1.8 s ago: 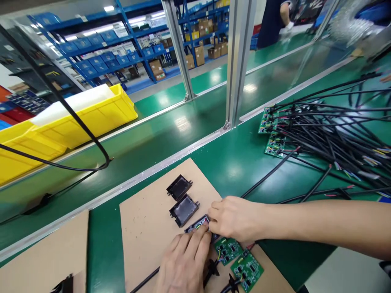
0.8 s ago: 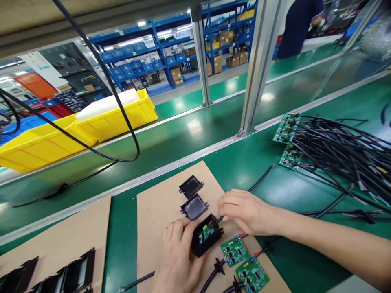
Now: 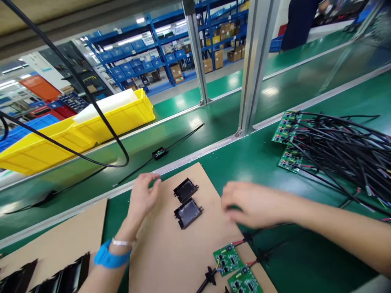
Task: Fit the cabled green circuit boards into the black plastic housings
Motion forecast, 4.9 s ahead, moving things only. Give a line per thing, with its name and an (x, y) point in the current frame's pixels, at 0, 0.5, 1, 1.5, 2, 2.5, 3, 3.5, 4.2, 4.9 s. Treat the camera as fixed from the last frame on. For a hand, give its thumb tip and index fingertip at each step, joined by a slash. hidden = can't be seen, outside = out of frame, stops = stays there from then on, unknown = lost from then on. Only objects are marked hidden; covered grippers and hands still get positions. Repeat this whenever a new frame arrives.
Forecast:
black plastic housing: (188, 213) (202, 235) (200, 249) (200, 254) (199, 255) (200, 256) (201, 256) (201, 256) (203, 255) (202, 246)
cabled green circuit board: (227, 260) (211, 253) (202, 254) (201, 256) (200, 257) (200, 258) (201, 258) (200, 256) (202, 255) (203, 245)
left hand: (162, 181)/(161, 179) (208, 260)/(206, 249) (200, 263)/(197, 243) (204, 274)/(200, 240) (205, 274)/(200, 238) (200, 279)/(195, 248) (185, 264)/(192, 268) (183, 267)/(192, 267) (185, 263)/(192, 259) (198, 267)/(212, 256)
right hand: (228, 213)/(229, 210) (225, 238)/(224, 244) (212, 257)/(203, 250) (208, 249)/(210, 249) (208, 248)/(206, 252) (207, 249)/(210, 252) (207, 250)/(209, 253) (206, 250)/(207, 250) (198, 264)/(201, 240) (226, 262)/(213, 237)

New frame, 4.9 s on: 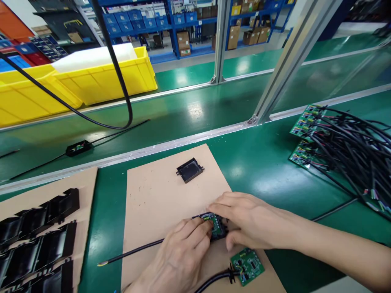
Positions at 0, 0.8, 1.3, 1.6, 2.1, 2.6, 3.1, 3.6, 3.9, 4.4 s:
black plastic housing: (211, 226) (211, 224) (211, 224) (210, 223) (174, 198) (65, 149) stops
cabled green circuit board: (211, 225) (211, 222) (211, 222) (209, 220) (176, 197) (65, 149) stops
black plastic housing: (190, 170) (190, 170) (190, 170) (190, 170) (190, 170) (190, 170) (212, 218) (205, 232) (205, 239) (207, 239)
cabled green circuit board: (247, 265) (247, 265) (247, 265) (247, 265) (247, 265) (247, 265) (234, 248) (217, 245) (206, 243) (207, 239)
left hand: (200, 245)/(215, 236) (203, 247)/(219, 222) (199, 249)/(217, 219) (206, 249)/(218, 220) (177, 204)/(174, 178) (179, 144)/(176, 136) (218, 242)/(217, 209) (205, 243)/(206, 256) (205, 260)/(201, 224) (200, 258)/(205, 228)
right hand: (231, 242)/(218, 218) (234, 220)/(235, 226) (234, 219)/(229, 220) (226, 220)/(228, 224) (255, 172)/(249, 175) (253, 188)/(252, 184) (251, 244)/(249, 243) (224, 255)/(209, 242) (213, 243)/(212, 240) (217, 231)/(216, 234)

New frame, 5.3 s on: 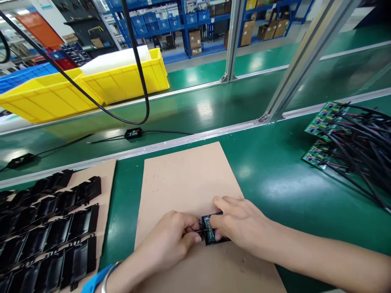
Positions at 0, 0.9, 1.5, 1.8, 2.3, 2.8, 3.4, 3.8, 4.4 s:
black plastic housing: (214, 229) (214, 228) (206, 230) (217, 230) (219, 227) (218, 228) (217, 225) (220, 229) (163, 112)
cabled green circuit board: (214, 229) (214, 229) (216, 229) (217, 230) (220, 226) (218, 225) (217, 223) (219, 227) (163, 112)
left hand: (195, 237)/(195, 246) (190, 237)/(198, 223) (195, 236)/(201, 243) (200, 241)/(210, 233) (214, 244)/(223, 233) (212, 240)/(222, 235) (221, 252)/(230, 237) (218, 252)/(232, 235) (87, 276)/(82, 252)
right hand: (218, 229)/(224, 234) (215, 228)/(221, 231) (212, 247)/(215, 248) (239, 238)/(224, 221) (249, 219)/(251, 231) (241, 223)/(243, 235) (241, 225)/(236, 224) (245, 226)/(239, 231) (168, 102)/(173, 107)

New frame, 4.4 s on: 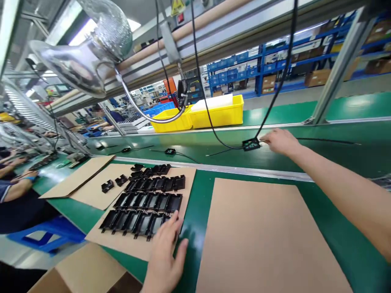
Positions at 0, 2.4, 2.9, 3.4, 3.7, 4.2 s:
bunch of cabled green circuit boards: hidden hidden outside (383, 151) outside outside

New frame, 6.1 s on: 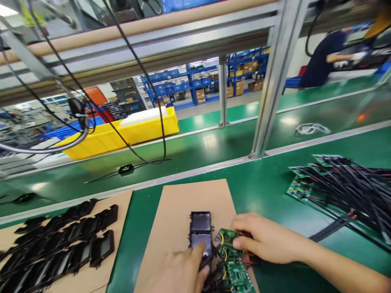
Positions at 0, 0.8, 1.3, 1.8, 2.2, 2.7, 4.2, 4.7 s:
cabled green circuit board: (228, 239) (201, 214) (198, 212) (203, 223) (202, 226) (201, 225) (206, 221) (207, 220)
right hand: (236, 240)/(246, 246) (210, 212)/(210, 211) (205, 221)/(194, 215) (208, 223)/(208, 223) (210, 223)/(208, 227) (209, 224)/(207, 226) (205, 234)/(204, 213) (212, 235)/(205, 215)

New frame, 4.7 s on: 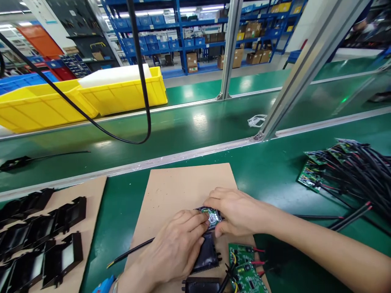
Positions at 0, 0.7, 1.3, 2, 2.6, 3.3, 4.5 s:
cabled green circuit board: (210, 217) (207, 216) (212, 216) (213, 218) (213, 221) (167, 157) (146, 147)
black plastic housing: (210, 219) (208, 218) (212, 219) (212, 220) (212, 222) (167, 157) (146, 147)
black plastic housing: (205, 252) (205, 252) (205, 252) (205, 252) (205, 252) (205, 252) (226, 251)
cabled green circuit board: (242, 256) (242, 256) (242, 256) (242, 256) (242, 256) (242, 256) (226, 236)
left hand: (201, 239)/(214, 227) (198, 232)/(213, 230) (193, 233)/(215, 218) (194, 234)/(216, 217) (200, 241)/(217, 224) (160, 170)/(162, 149) (225, 250)/(222, 236)
right hand: (216, 236)/(207, 210) (226, 215)/(231, 224) (226, 218)/(227, 230) (227, 220)/(223, 221) (226, 221)/(225, 225) (224, 145)/(218, 141) (252, 236)/(242, 239)

